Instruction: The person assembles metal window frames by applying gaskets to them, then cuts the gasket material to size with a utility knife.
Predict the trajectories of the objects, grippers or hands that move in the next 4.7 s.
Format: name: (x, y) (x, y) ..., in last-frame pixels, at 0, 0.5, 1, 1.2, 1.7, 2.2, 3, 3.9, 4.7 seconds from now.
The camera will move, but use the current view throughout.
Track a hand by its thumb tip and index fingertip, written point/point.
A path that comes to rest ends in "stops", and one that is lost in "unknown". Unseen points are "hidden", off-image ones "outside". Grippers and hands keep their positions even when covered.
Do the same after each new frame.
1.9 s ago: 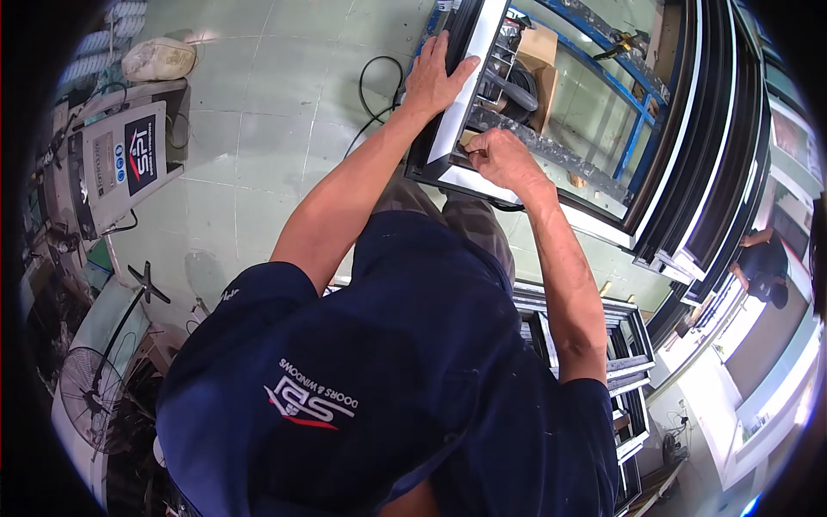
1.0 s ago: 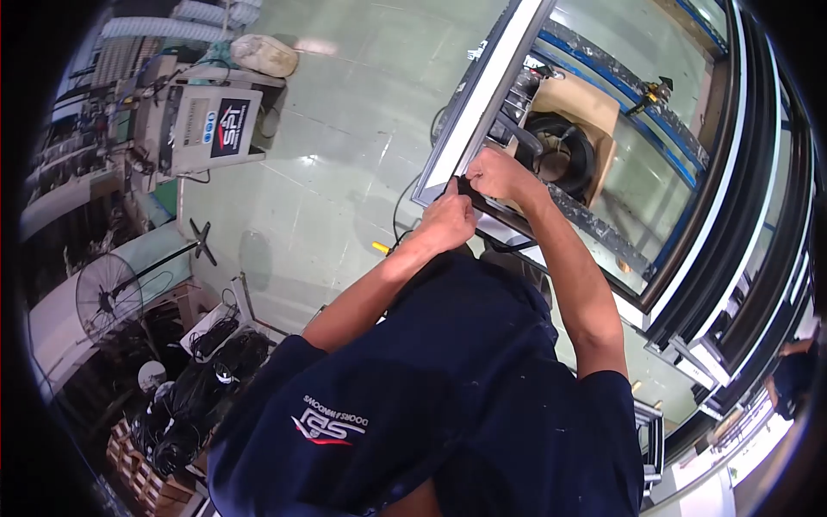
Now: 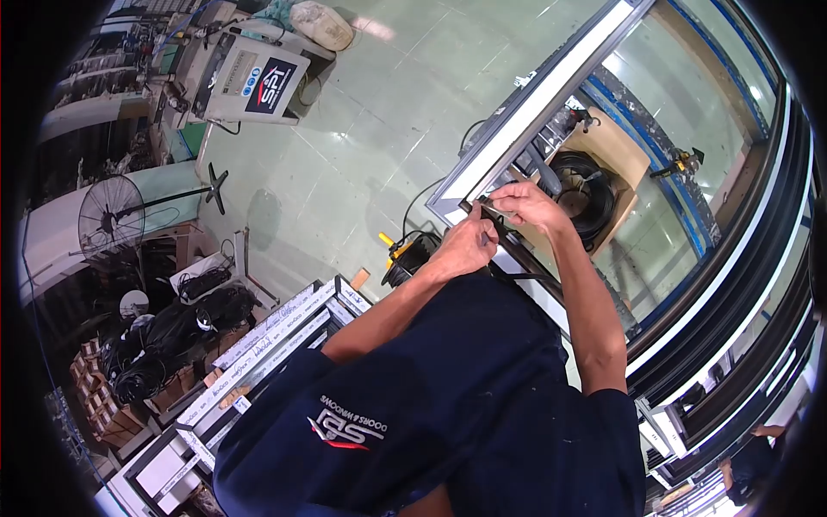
left hand: (489, 244)/(491, 240) (490, 254)/(490, 247) (480, 261)/(464, 255) (475, 276)/(460, 269) stops
right hand: (496, 204)/(490, 201) (498, 211)/(494, 204) (494, 208)/(490, 202) (493, 210)/(489, 205) (491, 207)/(489, 203) (495, 224)/(493, 213) stops

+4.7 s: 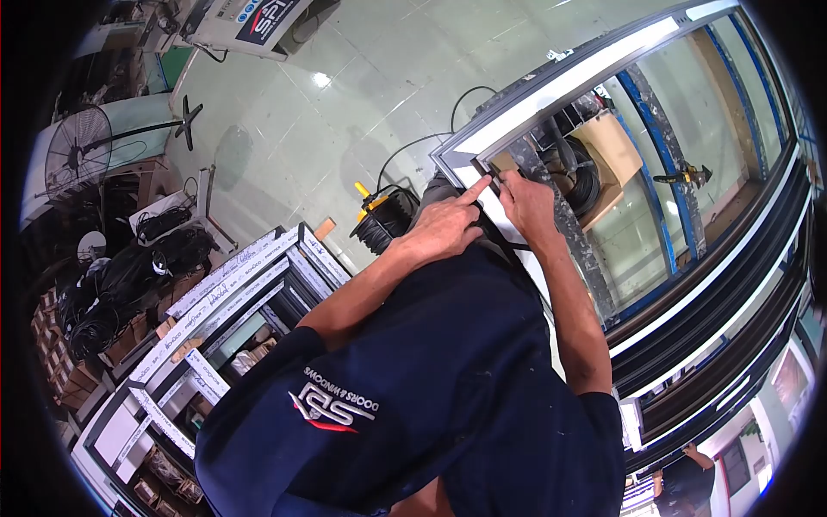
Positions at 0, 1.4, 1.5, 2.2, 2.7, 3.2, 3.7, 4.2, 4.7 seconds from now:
small utility knife blade: (498, 180) (491, 165) (491, 165) (494, 177) (494, 180) (508, 153) (493, 167) stops
left hand: (476, 235)/(466, 227) (419, 207)/(413, 208) (414, 212)/(410, 211) (403, 224)/(402, 226) (400, 229)/(399, 231) (397, 233)/(396, 240) stops
right hand: (504, 187)/(506, 179) (493, 168)/(492, 171) (496, 172)/(495, 173) (502, 179)/(503, 178) (499, 184)/(500, 176) (513, 164)/(511, 161) (500, 177)/(493, 174) stops

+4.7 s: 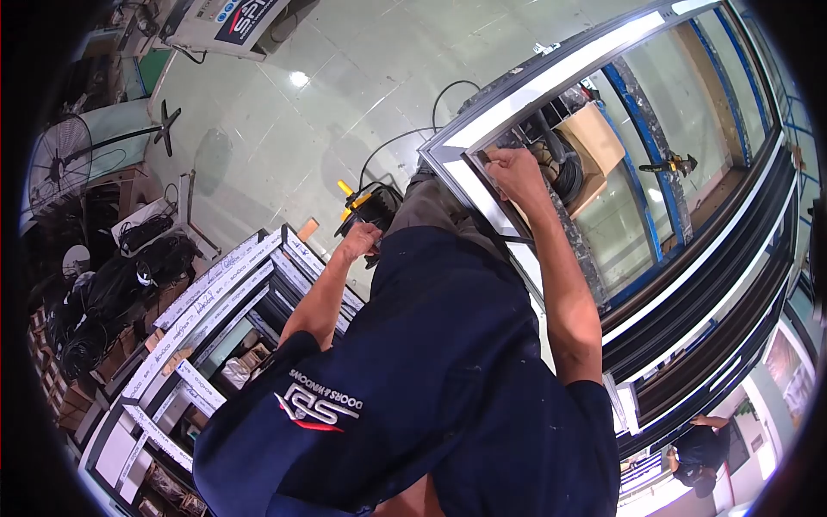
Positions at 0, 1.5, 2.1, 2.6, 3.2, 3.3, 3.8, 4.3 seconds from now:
left hand: (381, 230)/(382, 238) (385, 228)/(387, 236) (385, 230)/(386, 239) (407, 199)/(411, 202) (497, 201)/(478, 186) (498, 201)/(479, 186) (502, 201)/(485, 192) (501, 211)/(483, 198)
right hand: (491, 167)/(484, 163) (491, 172)/(488, 165) (495, 171)/(491, 163) (496, 168)/(491, 157) (499, 156)/(495, 150) (500, 157)/(499, 153) (499, 162)/(497, 166) (502, 163)/(497, 167)

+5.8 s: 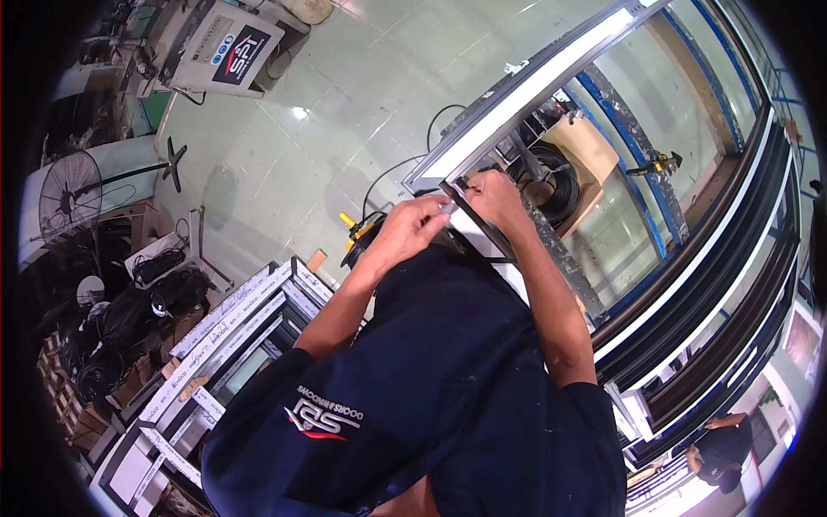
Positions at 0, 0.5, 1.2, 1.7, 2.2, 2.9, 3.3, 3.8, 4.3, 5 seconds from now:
left hand: (444, 218)/(437, 221) (408, 181)/(411, 180) (504, 102)/(492, 89) (495, 99)/(489, 90) (494, 99)/(486, 95) (492, 101)/(483, 99) stops
right hand: (473, 192)/(476, 194) (469, 191)/(474, 192) (472, 203)/(472, 197) (470, 197)/(465, 188) (474, 193)/(466, 184) (473, 187)/(463, 180) (466, 201)/(459, 187) (463, 194)/(460, 187) (467, 185)/(468, 184) (462, 187)/(463, 189)

